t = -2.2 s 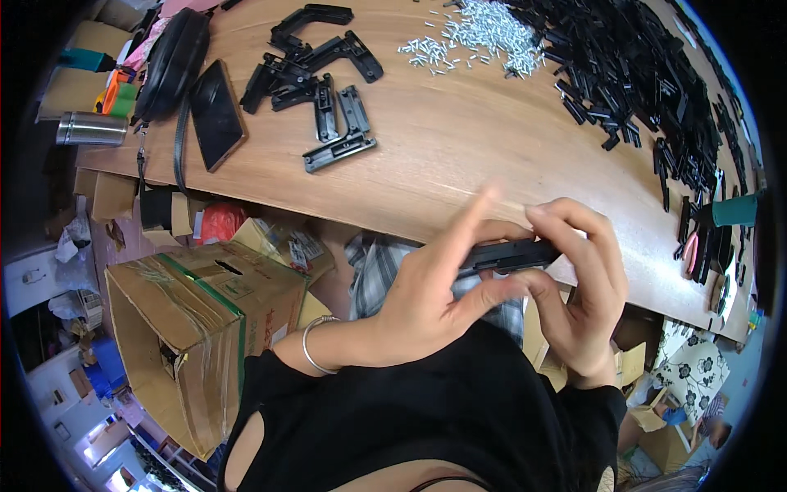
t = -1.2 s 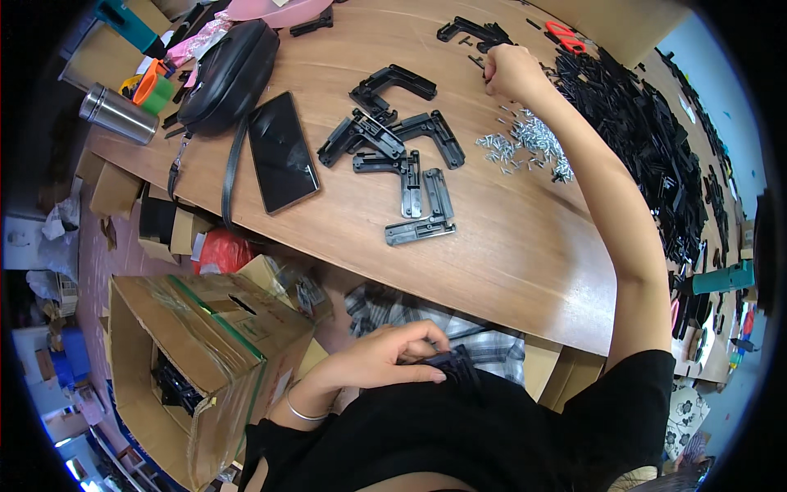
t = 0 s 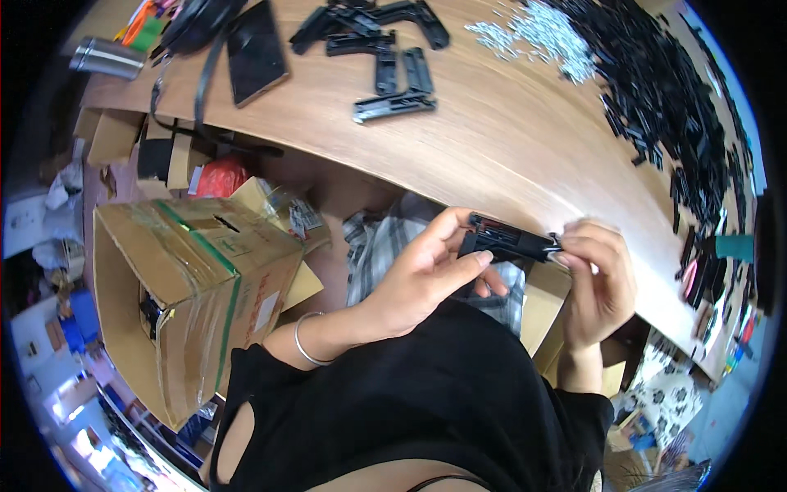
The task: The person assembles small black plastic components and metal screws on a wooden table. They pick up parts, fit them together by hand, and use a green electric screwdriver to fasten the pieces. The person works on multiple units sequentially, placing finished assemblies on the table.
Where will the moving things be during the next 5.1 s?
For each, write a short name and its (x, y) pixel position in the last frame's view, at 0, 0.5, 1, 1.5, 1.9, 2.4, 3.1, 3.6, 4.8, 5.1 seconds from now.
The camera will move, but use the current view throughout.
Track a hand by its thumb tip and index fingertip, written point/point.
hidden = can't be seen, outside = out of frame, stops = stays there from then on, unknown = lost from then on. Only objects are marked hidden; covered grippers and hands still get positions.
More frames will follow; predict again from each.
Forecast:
black L-shaped plastic housing: (502, 242) (503, 266) (502, 340) (520, 182) (529, 180) stops
black L-shaped plastic housing: (418, 15) (418, 15) (418, 15) (418, 15) (418, 15) (414, 21) (449, 119) (483, 155) (570, 274) (558, 310)
left hand: (485, 255)/(496, 216) (522, 292)/(531, 250) (523, 343)/(531, 283) (546, 171)/(548, 153) (493, 72)/(492, 46) (402, 15)/outside (439, 111)/(455, 96) (474, 156)/(484, 135) (558, 285)/(570, 249) (551, 321)/(567, 274)
right hand: (549, 251)/(562, 239) (530, 283)/(545, 275) (545, 318)/(541, 294) (661, 246)/(666, 234) (681, 229)/(685, 223) (665, 182)/(667, 173) outside (592, 25)/(570, 13) (583, 290)/(595, 246) (555, 288)/(547, 257)

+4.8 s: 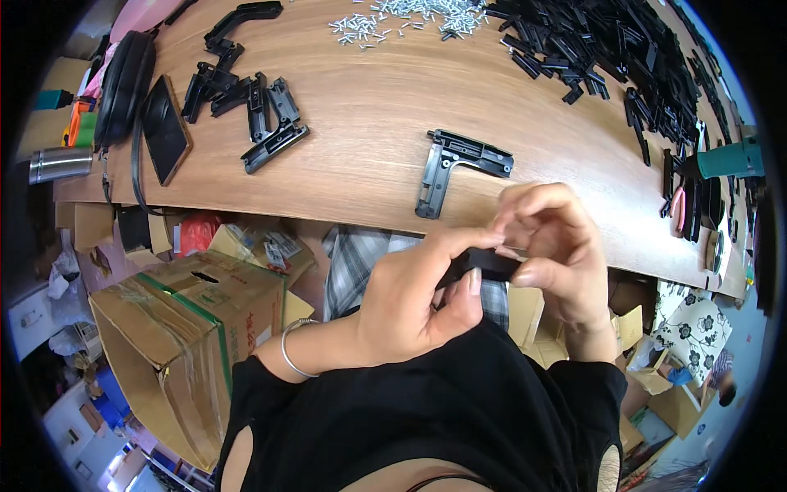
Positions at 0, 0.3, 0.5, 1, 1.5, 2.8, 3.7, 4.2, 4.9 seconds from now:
black L-shaped plastic housing: (480, 264) (473, 311) (453, 259) (492, 147) (501, 149) stops
black L-shaped plastic housing: (207, 84) (207, 84) (207, 84) (207, 84) (192, 88) (399, 196) (461, 256) (448, 82) (418, 82)
left hand: (480, 276)/(483, 232) (479, 319)/(479, 264) (443, 264)/(432, 216) (359, 126)/(331, 97) (192, 105)/(168, 89) (410, 212)/(403, 156) (457, 258)/(450, 207) (420, 61)/(409, 46) (212, 67)/(239, 31)
right hand: (511, 275)/(512, 221) (475, 282)/(454, 250) (472, 221)/(456, 194) (536, 160)/(524, 118) outside (440, 205)/(427, 178) (445, 203)/(427, 179) outside outside

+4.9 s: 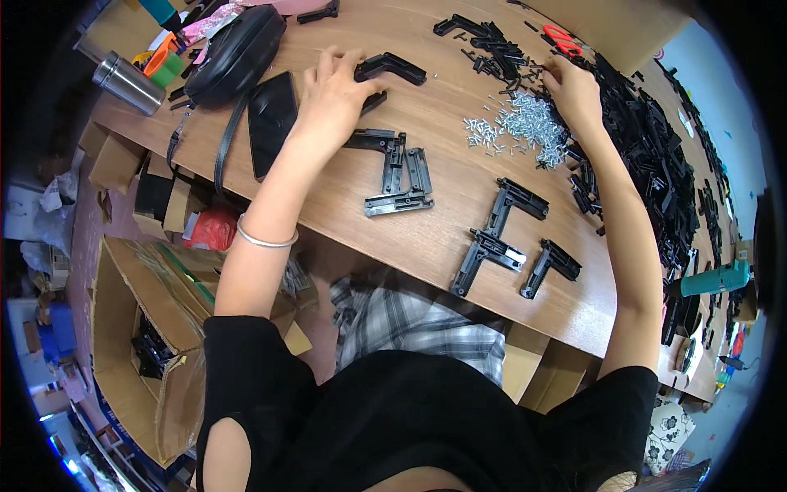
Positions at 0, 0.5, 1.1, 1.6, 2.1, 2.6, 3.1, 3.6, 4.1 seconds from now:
black L-shaped plastic housing: (369, 102) (384, 112) (525, 298) (547, 353) (578, 315) (587, 282) stops
small black plastic pin: hidden (591, 208) (537, 302) hidden hidden hidden hidden hidden hidden
left hand: (346, 95)/(383, 78) (405, 107)/(398, 93) (535, 321)/(538, 282) (545, 360)/(558, 321) (574, 312)/(570, 297) (515, 319)/(546, 291) (515, 252)/(530, 219) (454, 60)/(457, 51) (467, 64)/(469, 51)
right hand: (544, 75)/(549, 69) (592, 210)/(575, 200) (542, 314)/(557, 301) (564, 353)/(559, 327) (574, 345)/(588, 327) (599, 294)/(606, 279) (592, 128)/(586, 119) (509, 69)/(505, 62) (595, 129)/(591, 117)

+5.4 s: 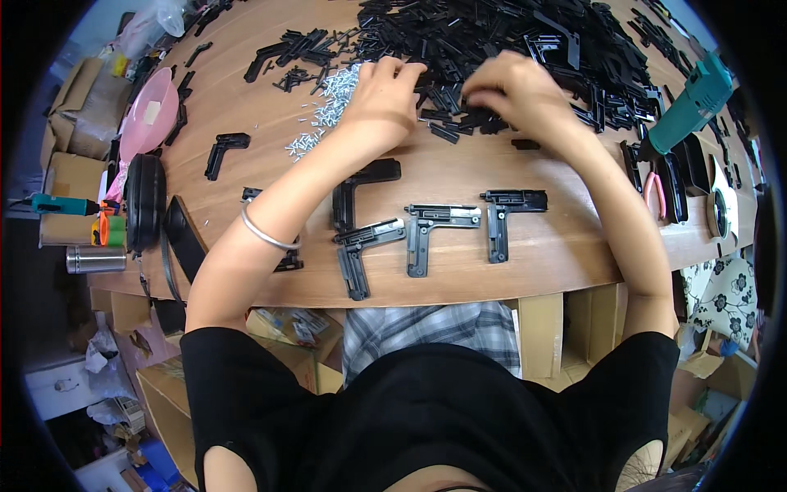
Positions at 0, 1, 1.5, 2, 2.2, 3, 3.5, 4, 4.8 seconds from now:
small flat black plastic piece: hidden hidden hidden (485, 226) (480, 228) (447, 143) hidden hidden hidden
small black plastic cover: hidden (519, 107) (524, 191) (500, 197) (497, 194) hidden hidden hidden hidden
left hand: (418, 97)/(427, 71) (440, 35)/(442, 28) (431, 25)/(427, 22) (482, 212)/(485, 202) (481, 226)/(488, 204) (441, 163)/(441, 141) (435, 228)/(435, 197) (434, 251)/(422, 200) (442, 253)/(414, 180)
right hand: (479, 88)/(474, 81) (527, 105)/(529, 97) (546, 201)/(541, 187) (528, 209)/(521, 196) (527, 210)/(519, 195) (513, 97)/(510, 87) (506, 94)/(504, 82) (494, 167)/(493, 153) (517, 109)/(514, 93)

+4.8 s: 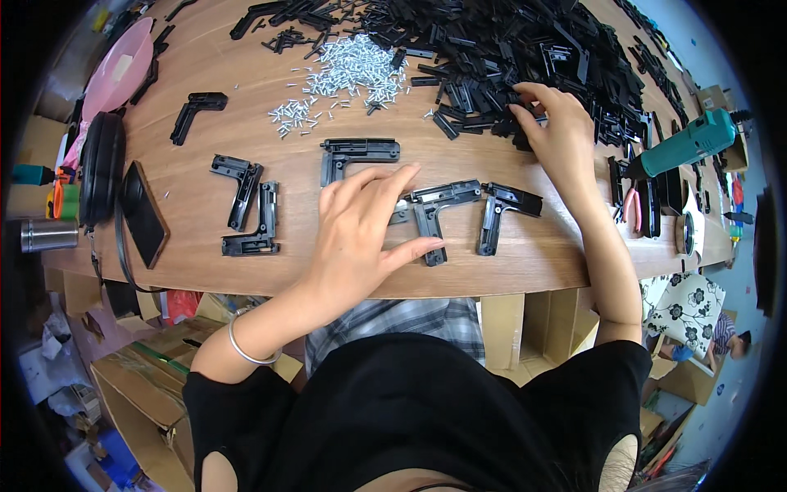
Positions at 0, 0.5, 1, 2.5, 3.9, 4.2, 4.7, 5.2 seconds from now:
black L-shaped plastic housing: (398, 214) (361, 218) (353, 218) (359, 221) stops
small black plastic cover: hidden hidden hidden hidden (432, 42) (353, 135) (347, 147) hidden
left hand: (431, 245)/(412, 166) (367, 234)/(351, 183) (362, 236)/(331, 183) (274, 196)/(266, 169) (361, 168)/(334, 130) (358, 169)/(325, 121) (365, 161)/(331, 117) (301, 107)/(289, 94)
right hand: (518, 108)/(517, 93) (527, 97)/(517, 83) (408, 182)/(396, 165) (532, 77)/(513, 67) (448, 43)/(438, 35) (378, 139)/(369, 123) (391, 155)/(357, 140) (653, 135)/(682, 137)

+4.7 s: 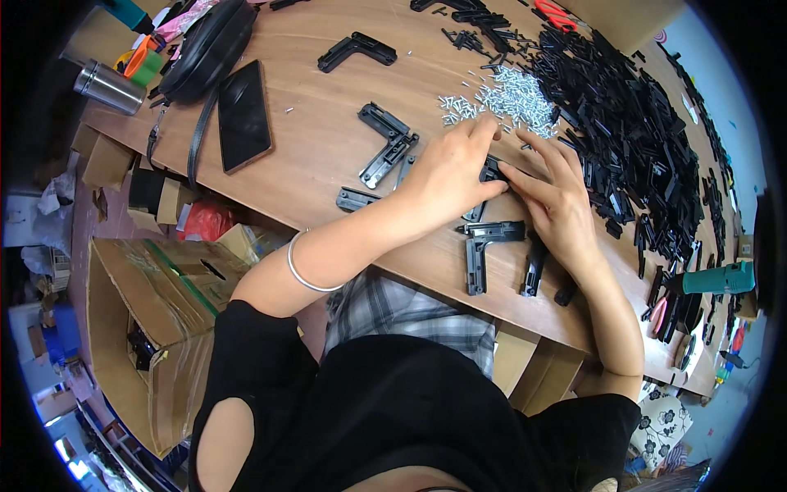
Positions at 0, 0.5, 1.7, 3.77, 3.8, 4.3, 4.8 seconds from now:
black L-shaped plastic housing: (566, 293) (566, 293) (601, 287) (586, 273) (575, 270) stops
green electric screwdriver: (716, 280) (723, 278) (705, 316) (692, 280) (693, 276) (695, 285) (679, 282)
left hand: (503, 184)/(497, 134) (461, 107)/(455, 89) (594, 278)/(594, 260) (589, 266)/(597, 228) (588, 251)/(594, 211) (492, 88)/(485, 79) (556, 252)/(555, 236)
right hand: (524, 191)/(508, 165) (698, 263)/(717, 273) (687, 274)/(710, 243) (680, 263)/(694, 222) (683, 261)/(697, 225) (683, 252)/(705, 232) (670, 244)/(673, 213)

